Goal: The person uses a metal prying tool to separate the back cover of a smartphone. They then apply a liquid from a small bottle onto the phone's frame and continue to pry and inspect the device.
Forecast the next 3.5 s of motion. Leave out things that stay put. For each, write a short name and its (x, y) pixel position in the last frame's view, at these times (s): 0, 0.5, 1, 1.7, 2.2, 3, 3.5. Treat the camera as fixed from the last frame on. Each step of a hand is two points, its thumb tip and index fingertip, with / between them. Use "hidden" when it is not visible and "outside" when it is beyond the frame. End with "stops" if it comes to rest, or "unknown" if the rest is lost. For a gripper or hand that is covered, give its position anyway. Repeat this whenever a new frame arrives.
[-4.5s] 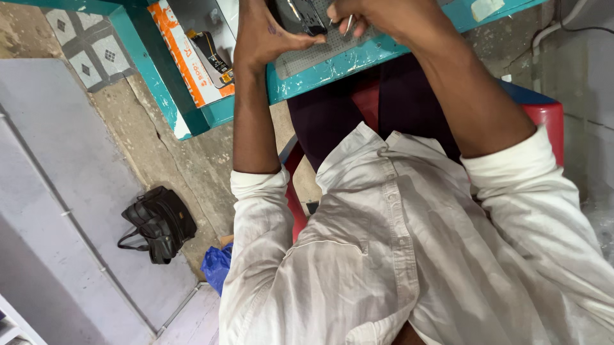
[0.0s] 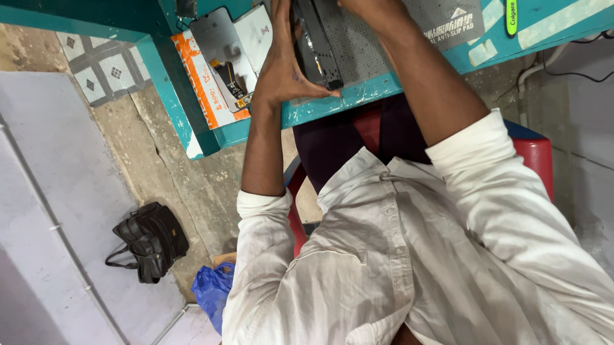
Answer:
black smartphone frame: (317, 40) (322, 50) (323, 51) (318, 55) (319, 55) (323, 57) (308, 62)
metal tweezers: hidden hidden hidden (358, 55) (364, 57) (383, 58) (386, 48)
left hand: (337, 102)/outside (334, 98)/outside (335, 93)/(298, 7) (332, 90)/(298, 14) (329, 88)/(300, 19) (335, 94)/(297, 16) (325, 102)/(260, 22)

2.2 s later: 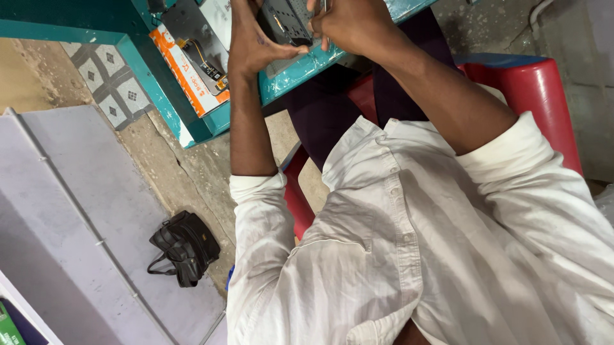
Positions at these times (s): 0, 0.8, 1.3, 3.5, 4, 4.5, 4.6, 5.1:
black smartphone frame: (288, 19) (291, 21) (277, 28) (295, 39) (300, 41) (296, 36) (295, 35) (294, 24)
metal tweezers: (325, 8) (342, 3) outside (328, 1) (328, 3) outside outside outside
left hand: (305, 53)/outside (311, 57)/outside (303, 68)/outside (308, 74)/(270, 17) (309, 75)/(272, 17) unknown
right hand: (310, 20)/(313, 13) (324, 10)/(330, 20) (331, 5)/(334, 6) (314, 30)/(325, 2) (313, 31)/(324, 9) outside outside outside

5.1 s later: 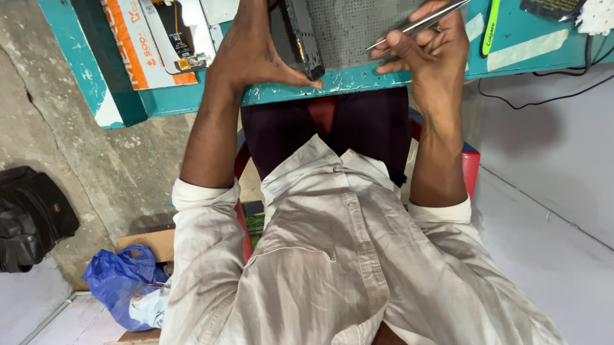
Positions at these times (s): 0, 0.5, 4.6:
right hand: (391, 32)/(415, 15) (398, 32)/outside unknown

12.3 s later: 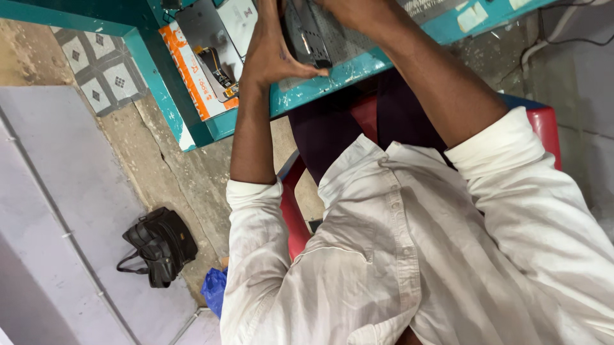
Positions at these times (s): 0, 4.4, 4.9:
black smartphone frame: (307, 31) (306, 45) (300, 44)
left hand: (321, 80)/outside (315, 75)/(282, 15) (313, 82)/(261, 2)

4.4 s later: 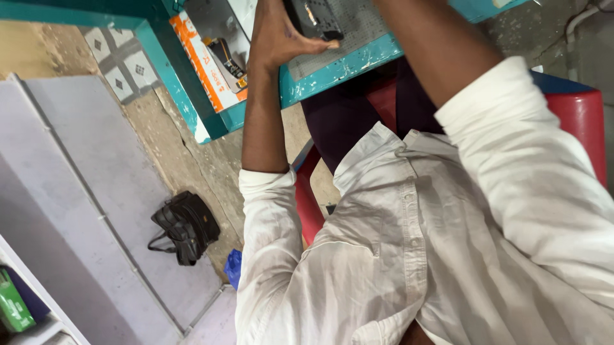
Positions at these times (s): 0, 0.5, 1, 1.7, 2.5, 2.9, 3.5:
black smartphone frame: (319, 17) (311, 17) (278, 16) (257, 44) (259, 44) (256, 46) (270, 52)
green Colgate toothbrush: hidden hidden outside outside outside (371, 82) hidden
left hand: (329, 52)/outside (326, 61)/outside (326, 92)/outside (319, 131)/(201, 18) (311, 139)/(202, 32) (308, 137)/(202, 34) (303, 153)/(222, 42)

